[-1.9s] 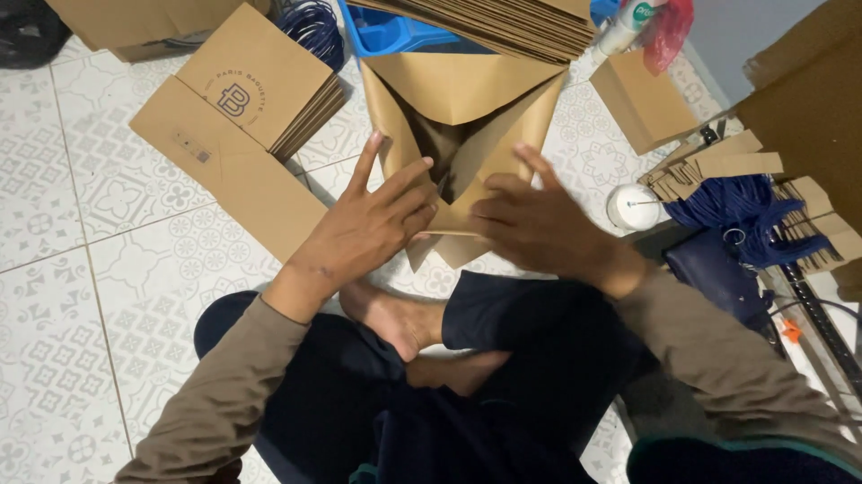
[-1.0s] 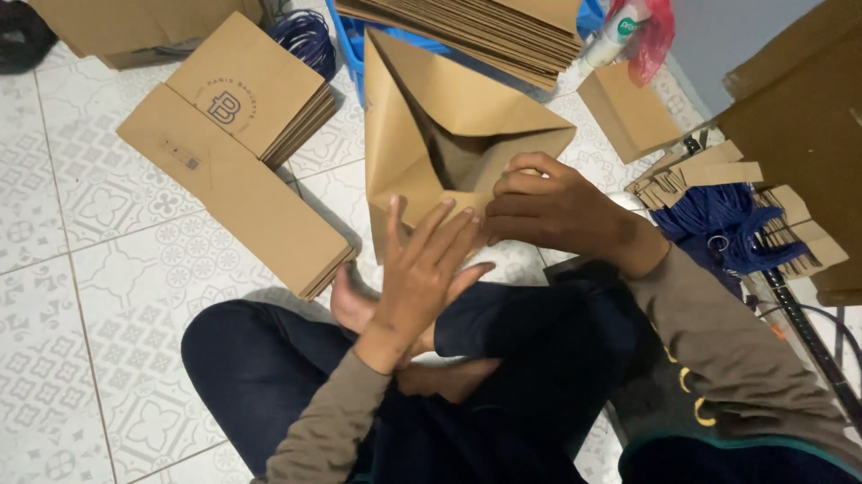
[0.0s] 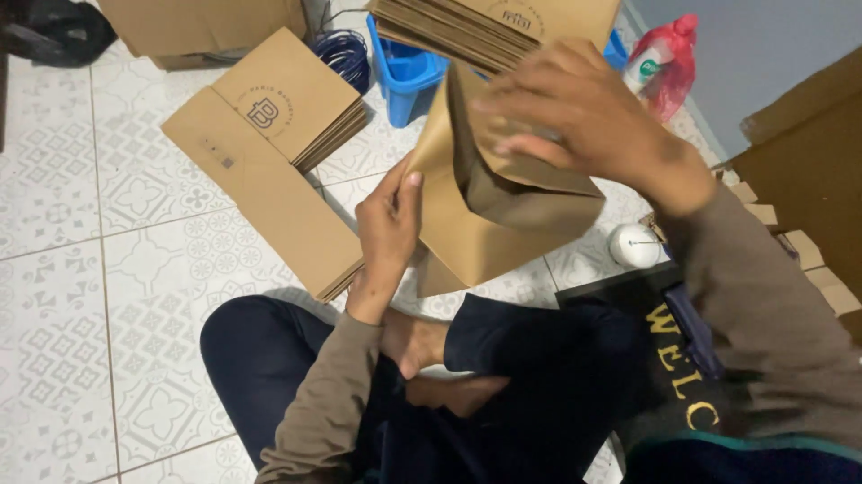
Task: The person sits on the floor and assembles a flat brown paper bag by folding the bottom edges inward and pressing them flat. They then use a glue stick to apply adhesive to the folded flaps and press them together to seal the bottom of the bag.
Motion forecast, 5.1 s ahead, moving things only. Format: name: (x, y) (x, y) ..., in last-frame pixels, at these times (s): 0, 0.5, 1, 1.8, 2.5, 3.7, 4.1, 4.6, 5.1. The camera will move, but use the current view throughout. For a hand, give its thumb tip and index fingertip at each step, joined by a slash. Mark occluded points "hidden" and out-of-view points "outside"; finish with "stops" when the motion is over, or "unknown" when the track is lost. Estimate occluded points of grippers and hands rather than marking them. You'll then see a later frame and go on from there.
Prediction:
brown paper bag with logo: (496, 181) (513, 215) (492, 143) (486, 128) (471, 205) stops
left hand: (413, 179)/(412, 152) (429, 190)/(432, 188) (391, 112)/(388, 138) (394, 138)/(383, 165) (475, 303)/(473, 306) (422, 231)/(434, 214) (424, 227)/(432, 221) (420, 240)/(429, 234) (425, 238)/(432, 234)
right hand: (500, 159)/(486, 119) (460, 137)/(467, 135) (566, 70)/(566, 61) (564, 96)/(567, 84) (519, 240)/(522, 188) (519, 240)/(508, 220) (517, 245)/(501, 231) (507, 253)/(499, 246) (498, 253)/(496, 241)

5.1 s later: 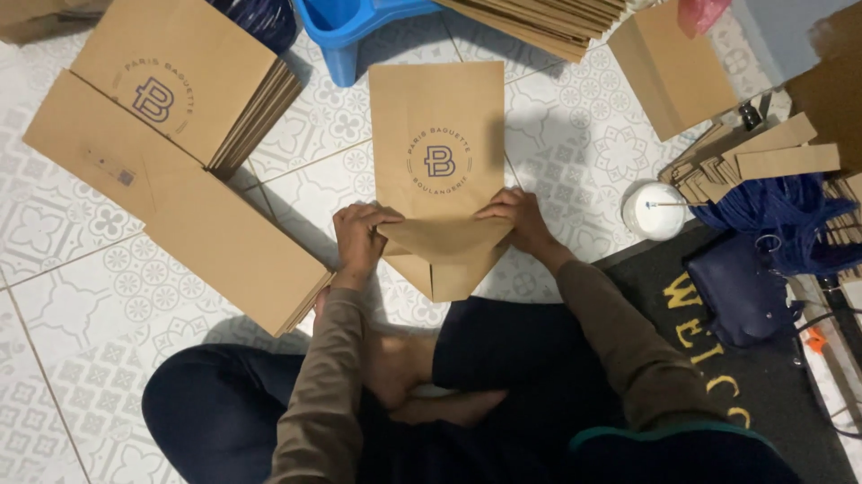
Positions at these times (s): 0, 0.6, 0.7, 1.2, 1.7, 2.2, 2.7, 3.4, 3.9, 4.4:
stack of plain cardboard rectangles: (238, 251) (238, 251) (238, 251) (238, 251) (238, 251) (238, 251) (238, 251) (216, 277) (257, 255) (252, 204)
left hand: (392, 227)/(399, 222) (396, 226)/(392, 214) (392, 222)/(383, 213) (410, 213)/(393, 182) (423, 211)/(399, 182) (427, 212)/(413, 181) (426, 215)/(410, 186) (283, 246)/(240, 234) (257, 274)/(229, 270) (206, 242)/(163, 221)
right hand: (482, 232)/(479, 217) (485, 214)/(492, 205) (488, 207)/(496, 189) (487, 211)/(492, 178) (464, 213)/(468, 174) (432, 218)/(435, 181) (416, 203)/(407, 176) (329, 223)/(324, 195) (274, 294)/(305, 243) (235, 265)/(267, 228)

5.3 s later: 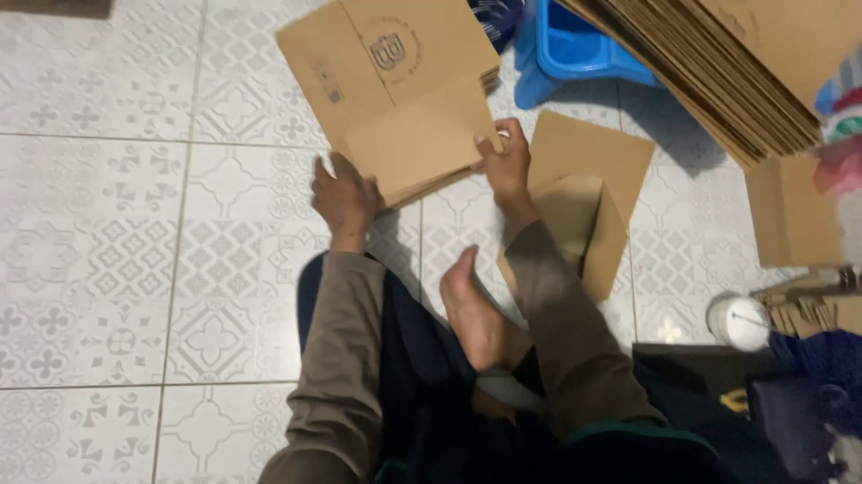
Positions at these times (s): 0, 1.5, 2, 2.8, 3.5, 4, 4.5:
single cardboard base insert: (420, 137) (578, 253) (578, 255) (577, 244) hidden hidden hidden
left hand: (371, 178)/(334, 156) (557, 256)/(530, 222) (552, 260)/(529, 224) (580, 250)/(564, 233) (578, 276)/(576, 236) (568, 268)/(569, 239) (549, 253)/(540, 235)
right hand: (481, 136)/(492, 125) (606, 264)/(610, 258) (604, 267)/(608, 259) (568, 279)/(599, 248) (616, 278)/(623, 257) (710, 296)/(710, 279) (752, 319)/(753, 321)

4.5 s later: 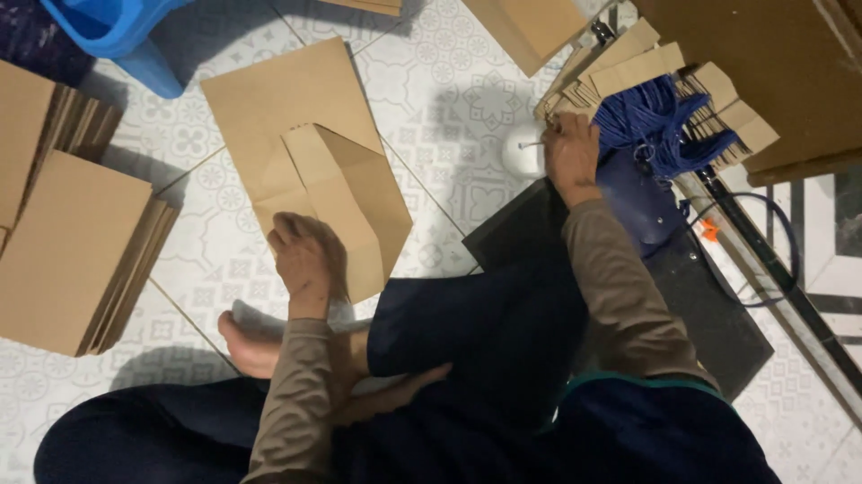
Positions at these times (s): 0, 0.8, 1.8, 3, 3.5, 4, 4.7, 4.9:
white glue cup: (527, 151) (473, 149) stops
thin glue applicator stick: (533, 144) (478, 156) (299, 211) (344, 203) (329, 211) (342, 184) (276, 166) (285, 165)
left hand: (314, 229)/(295, 218) (322, 231)/(299, 218) (267, 241)/(274, 220) (293, 231)/(289, 216) (304, 231)/(300, 217) (338, 228)/(302, 225) (374, 241)/(306, 222) (376, 241)/(309, 222)
right hand: (546, 136)/(548, 138) (491, 156)/(489, 157) (321, 199)/(312, 201) (348, 178)/(356, 176) (342, 182)/(343, 177) (366, 181)/(367, 185) (303, 159)/(308, 154) (311, 160)/(314, 157)

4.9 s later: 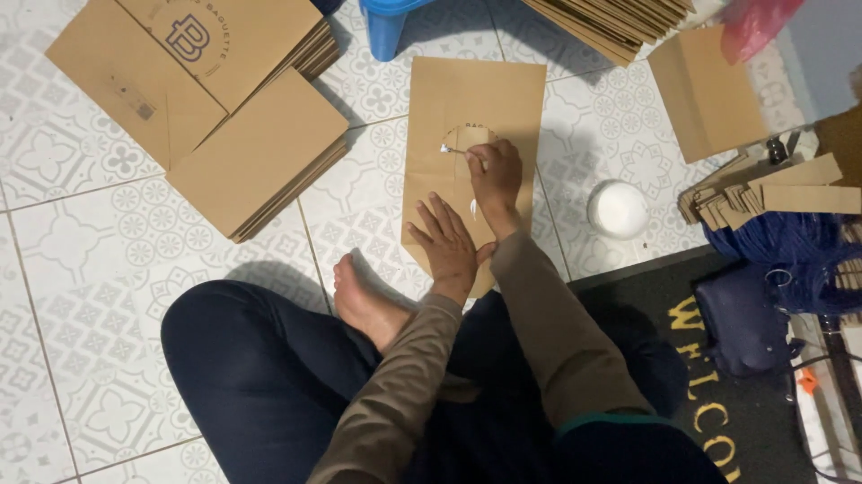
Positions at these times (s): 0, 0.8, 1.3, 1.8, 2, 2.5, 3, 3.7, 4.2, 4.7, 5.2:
thin glue applicator stick: (457, 151) (436, 173) (448, 162) (459, 152) (432, 177) (450, 160) (460, 145) (531, 162) (499, 148) (523, 169) (533, 172)
left hand: (495, 248)/(445, 206) (491, 247)/(446, 207) (488, 246)/(446, 207) (493, 250)/(446, 208) (485, 246)/(447, 209) (489, 247)/(446, 209) (491, 248)/(446, 207) (490, 231)/(489, 175) (484, 207)/(488, 177) stops
right hand: (469, 154)/(471, 153) (451, 181)/(449, 176) (458, 173)/(458, 169) (471, 164)/(470, 158) (446, 182)/(445, 178) (461, 172)/(460, 167) (469, 160)/(469, 154) (542, 168)/(541, 165) (515, 153)/(509, 151) (539, 164)/(536, 170) (542, 163)/(539, 168)

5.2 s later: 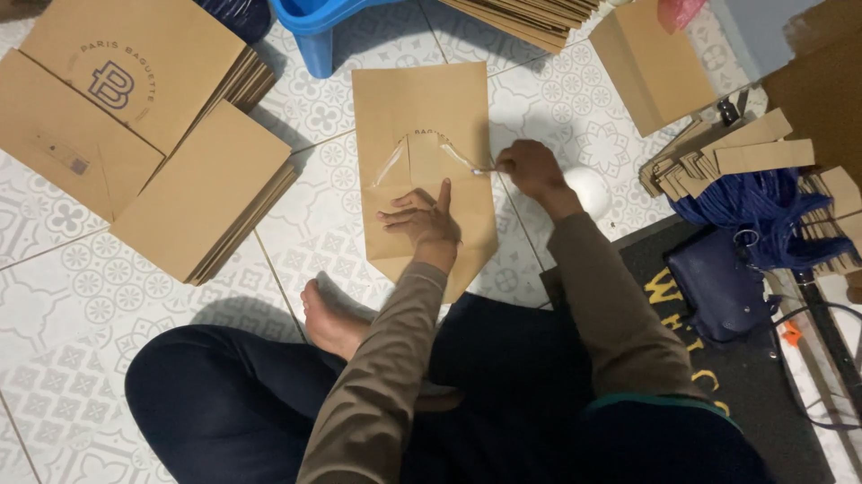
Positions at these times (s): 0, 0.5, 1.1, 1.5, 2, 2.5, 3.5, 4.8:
thin glue applicator stick: (489, 169) (455, 145) (463, 150) (492, 172) (524, 177) (467, 150) (453, 140) (421, 152)
left hand: (441, 212)/(443, 180) (441, 214)/(443, 182) (441, 217)/(442, 182) (441, 214)/(443, 181) (441, 216)/(445, 180) (442, 217)/(443, 182) (448, 228)/(443, 183) (438, 215)/(429, 207)
right hand: (496, 159)/(495, 164) (469, 138)/(466, 143) (480, 143)/(479, 149) (506, 161)/(503, 163) (540, 176)/(536, 170) (479, 144)/(478, 146) (468, 132)/(464, 134) (430, 165)/(431, 161)

